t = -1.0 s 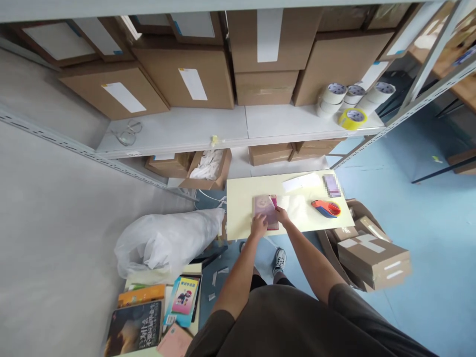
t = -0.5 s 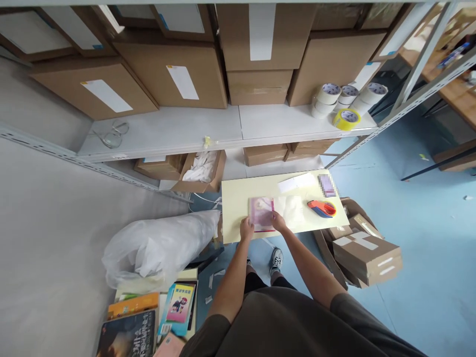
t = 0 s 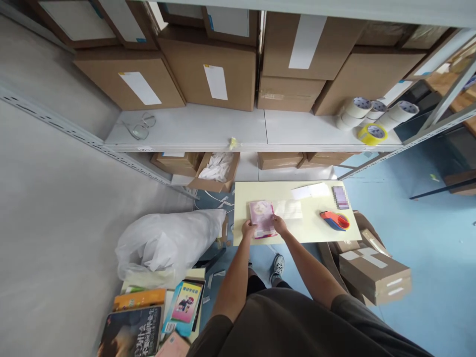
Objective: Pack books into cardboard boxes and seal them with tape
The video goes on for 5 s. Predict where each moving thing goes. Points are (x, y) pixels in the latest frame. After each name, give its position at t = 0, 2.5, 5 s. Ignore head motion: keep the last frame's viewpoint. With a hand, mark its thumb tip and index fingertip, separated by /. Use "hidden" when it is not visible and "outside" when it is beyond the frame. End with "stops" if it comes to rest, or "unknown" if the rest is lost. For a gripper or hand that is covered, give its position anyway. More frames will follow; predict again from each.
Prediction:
pink book in clear plastic sleeve: (262, 218) (247, 197) (247, 197)
left hand: (257, 226)/(255, 222) (236, 221)/(230, 212) outside
right hand: (272, 221)/(269, 217) (266, 208)/(262, 197) outside

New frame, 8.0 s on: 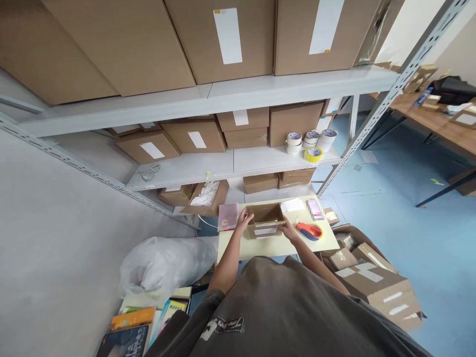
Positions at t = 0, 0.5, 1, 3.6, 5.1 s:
small cardboard box with white labels: (266, 219) (262, 220) (263, 222) (264, 234) (265, 233)
orange and blue tape dispenser: (309, 231) (309, 231) (309, 231) (267, 224) (270, 224)
left hand: (252, 213)/(248, 207) (250, 221)/(245, 210) (249, 219)/(249, 216) (256, 222)/(252, 220) (255, 215)/(255, 214)

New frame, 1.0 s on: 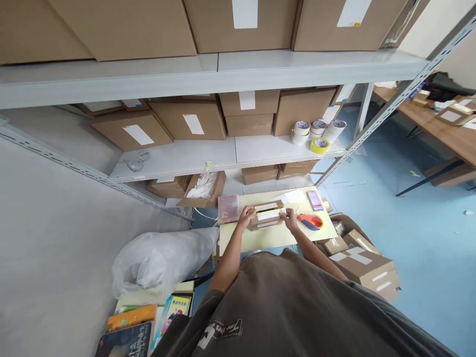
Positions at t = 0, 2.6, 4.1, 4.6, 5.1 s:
small cardboard box with white labels: (268, 214) (268, 226) stops
orange and blue tape dispenser: (310, 221) (273, 217) (277, 217) stops
left hand: (254, 211)/(253, 209) (259, 214)/(254, 212) (261, 208)/(260, 207) (244, 211)/(243, 210) (243, 215)/(243, 215)
right hand: (280, 212)/(284, 210) (273, 220)/(274, 217) (280, 220)/(281, 220) stops

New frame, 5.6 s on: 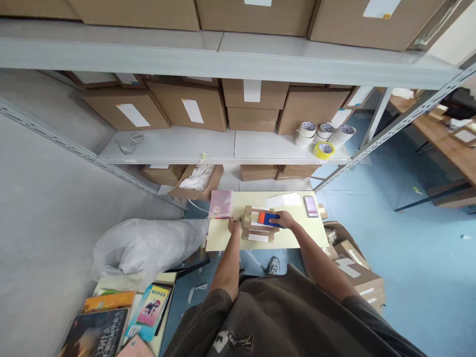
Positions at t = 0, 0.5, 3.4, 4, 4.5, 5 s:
small cardboard box with white labels: (259, 225) (262, 225) (255, 216) (262, 213) (263, 207) (263, 215)
orange and blue tape dispenser: (269, 219) (271, 219) (300, 226) stops
left hand: (243, 215)/(242, 215) (248, 215)/(244, 212) (247, 224)/(241, 214) (247, 226)/(243, 212) (257, 213)/(260, 212) (257, 228)/(250, 212)

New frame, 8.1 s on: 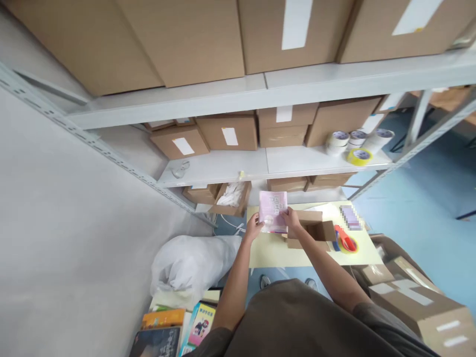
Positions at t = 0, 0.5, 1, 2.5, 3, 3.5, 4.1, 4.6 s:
pink book in clear plastic sleeve: (273, 211) (319, 214) (309, 224) (312, 227) (322, 229) (325, 229) (333, 226) (333, 226)
left hand: (265, 222)/(262, 213) (320, 240)/(312, 221) (297, 242)/(292, 230) (292, 239)/(292, 240) (292, 240)/(292, 241) (291, 236)/(284, 227) (305, 252)/(299, 231) (295, 232)/(288, 215)
right hand: (282, 213)/(284, 214) (309, 220)/(314, 218) (307, 233)/(306, 222) (305, 231)/(304, 222) (303, 234)/(300, 227) (309, 231)/(306, 226) (326, 239)/(326, 226) unknown

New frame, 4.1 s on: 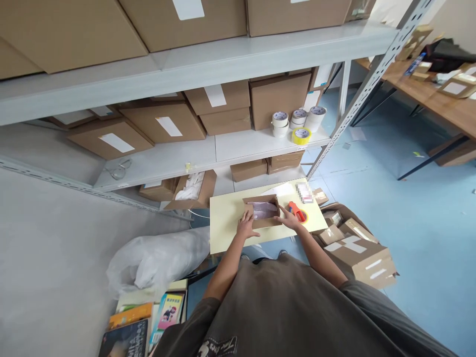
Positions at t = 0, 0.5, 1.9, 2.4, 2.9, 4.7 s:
orange and blue tape dispenser: (296, 212) (296, 212) hidden (284, 204) (262, 210) (261, 209)
left hand: (260, 233)/(255, 215) (251, 217)/(243, 202) (252, 219)/(248, 208) stops

